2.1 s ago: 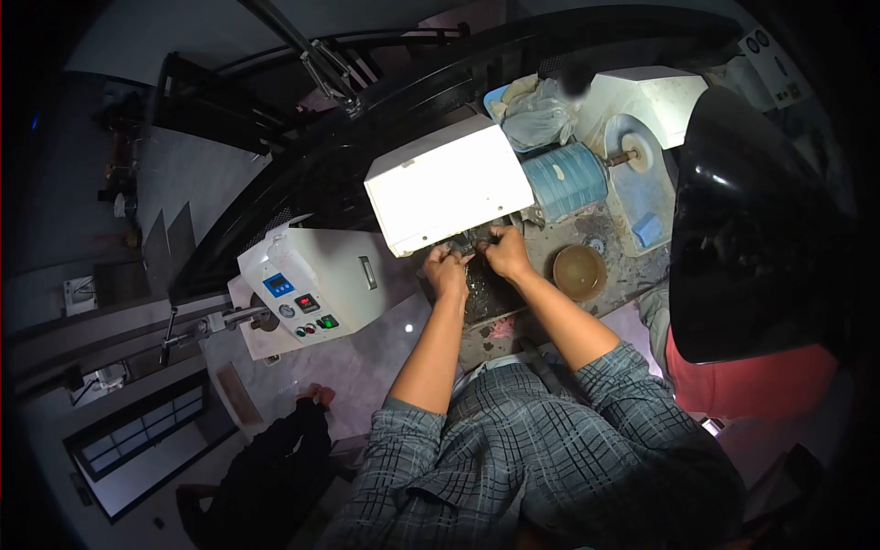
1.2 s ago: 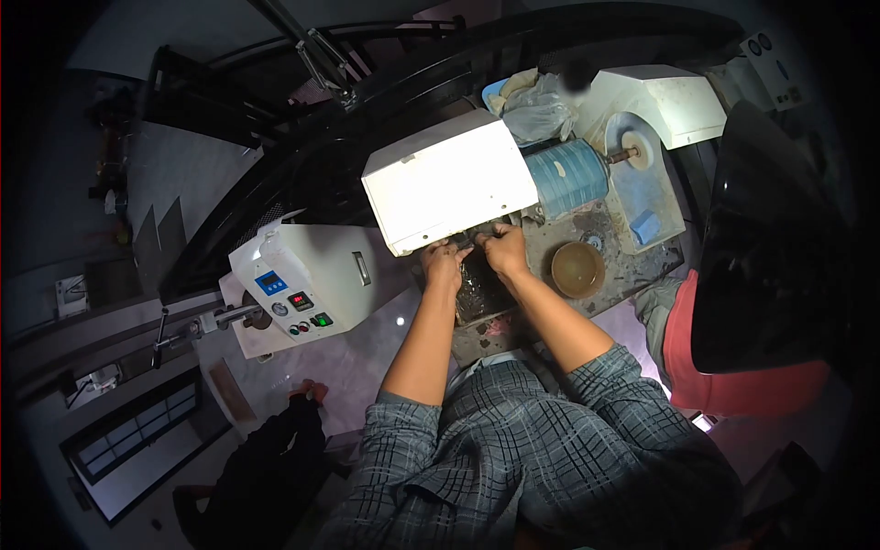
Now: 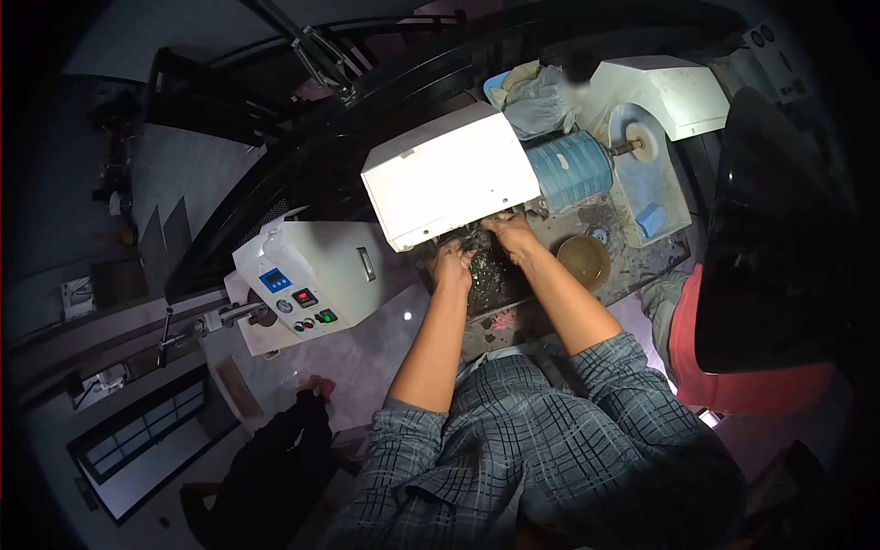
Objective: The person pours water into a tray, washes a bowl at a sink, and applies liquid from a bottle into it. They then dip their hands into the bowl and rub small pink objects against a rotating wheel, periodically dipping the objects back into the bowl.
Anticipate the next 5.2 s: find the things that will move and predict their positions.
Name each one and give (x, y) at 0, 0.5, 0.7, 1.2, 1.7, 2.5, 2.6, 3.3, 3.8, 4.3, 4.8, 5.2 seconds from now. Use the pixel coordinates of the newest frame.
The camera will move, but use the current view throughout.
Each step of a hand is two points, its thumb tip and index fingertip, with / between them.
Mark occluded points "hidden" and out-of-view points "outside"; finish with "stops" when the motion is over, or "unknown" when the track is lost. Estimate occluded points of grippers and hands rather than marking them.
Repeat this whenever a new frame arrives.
left hand: (451, 233)/(455, 233) (450, 234)/(453, 233) (454, 240)/(454, 236) (451, 235)/(455, 233) (461, 245)/(458, 235) (472, 257)/(477, 249) (475, 262)/(480, 253) (456, 238)/(450, 231) (456, 238)/(451, 231) (459, 241)/(456, 230) stops
right hand: (480, 216)/(487, 215) (480, 216)/(488, 216) (482, 223)/(482, 225) (481, 220)/(483, 222) (485, 242)/(485, 234) (499, 238)/(491, 229) (499, 234)/(493, 224) (477, 232)/(475, 225) (479, 234)/(477, 228) (481, 238)/(480, 232) stops

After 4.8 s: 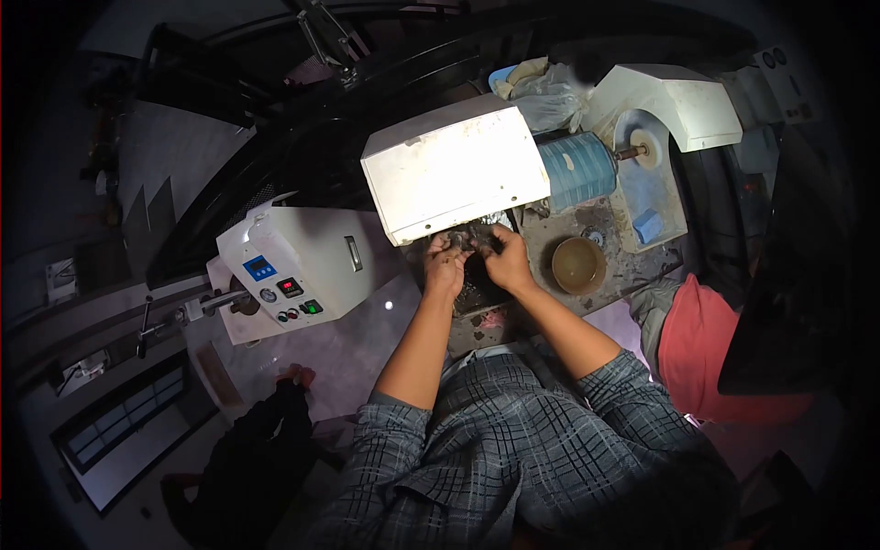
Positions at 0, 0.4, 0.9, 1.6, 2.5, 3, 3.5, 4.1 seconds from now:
small pink denture piece: (462, 241) (462, 240) (463, 240) (469, 238) (462, 233) (462, 240) (464, 232) (446, 249)
left hand: (456, 241)/(452, 228) (458, 239)/(455, 229) (459, 240)/(454, 230) (465, 238)/(459, 229) (450, 229)/(448, 223) (458, 242)/(449, 235) (454, 232)/(451, 224) (443, 254)/(445, 244)
right hand: (479, 239)/(477, 230) (477, 237)/(477, 232) (479, 241)/(478, 233) (488, 240)/(483, 226) (471, 226)/(469, 220) (477, 237)/(473, 229) (474, 228)/(472, 222) (494, 312)/(496, 272)

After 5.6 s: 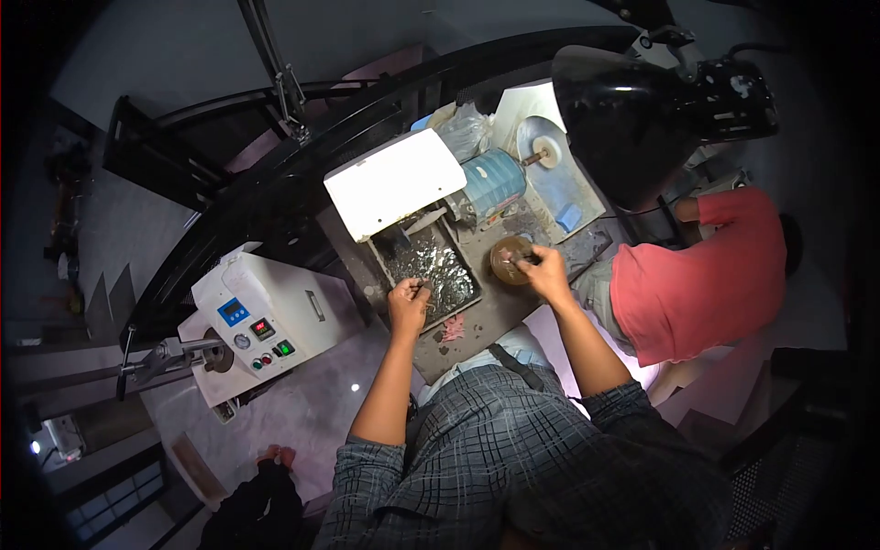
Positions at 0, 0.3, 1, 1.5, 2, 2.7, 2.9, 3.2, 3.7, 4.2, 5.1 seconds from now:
small pink denture piece: (419, 286) (412, 284) (413, 316) (411, 305) (414, 308) (421, 320) (425, 321) (438, 316) (412, 325) (404, 313) (417, 306)
pink denture piece with white teeth: (454, 326) (454, 326) (454, 326) (454, 326) (454, 326) (454, 326) (454, 324) (454, 308) (420, 310) (396, 293) (406, 294)
left hand: (428, 285)/(427, 279) (423, 282)/(420, 277) (418, 308)/(418, 304) (417, 296)/(418, 297) (421, 301)/(420, 301) (427, 313)/(426, 312) (432, 315)/(431, 313) (443, 313)/(444, 299) (421, 319)/(414, 306) (396, 300)/(395, 294) (409, 300)/(408, 294)
right hand: (516, 258)/(521, 253) (555, 240)/(564, 243) (518, 214)/(526, 196) (489, 243)/(487, 229) (452, 294)/(441, 276) (467, 321)/(463, 315) (473, 323)/(469, 317) (470, 305)/(466, 305) (434, 280)/(424, 242) (444, 303)/(422, 270) (455, 323)/(453, 298)

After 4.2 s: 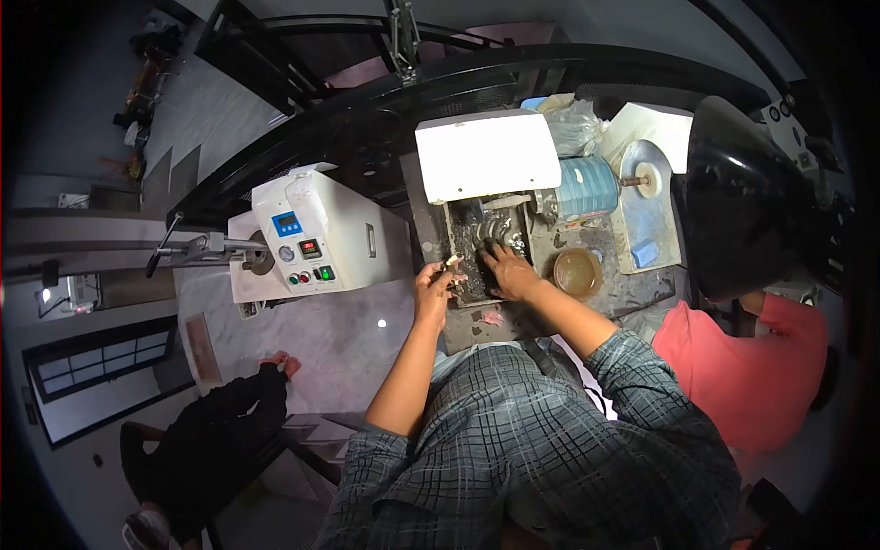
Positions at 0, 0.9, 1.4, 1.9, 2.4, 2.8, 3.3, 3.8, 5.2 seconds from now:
pink denture piece with white teeth: (452, 261) (462, 265) (444, 240) (441, 232) (439, 224) (437, 217) (434, 215) (440, 211) hidden
left hand: (449, 269)/(451, 262) (463, 273)/(463, 266) (450, 241)/(459, 233) (447, 217)/(458, 212) (431, 215)/(435, 203) (445, 219)/(450, 204) (446, 217)/(450, 205) (452, 212)/(459, 201) (546, 243)/(550, 229)
right hand: (495, 288)/(486, 248) (497, 313)/(505, 287) (543, 224)/(565, 216) (545, 216)/(562, 208) (529, 227)/(549, 229) (515, 282)/(524, 253) (510, 281)/(509, 264) (509, 281)/(510, 266) (499, 294)/(505, 267)

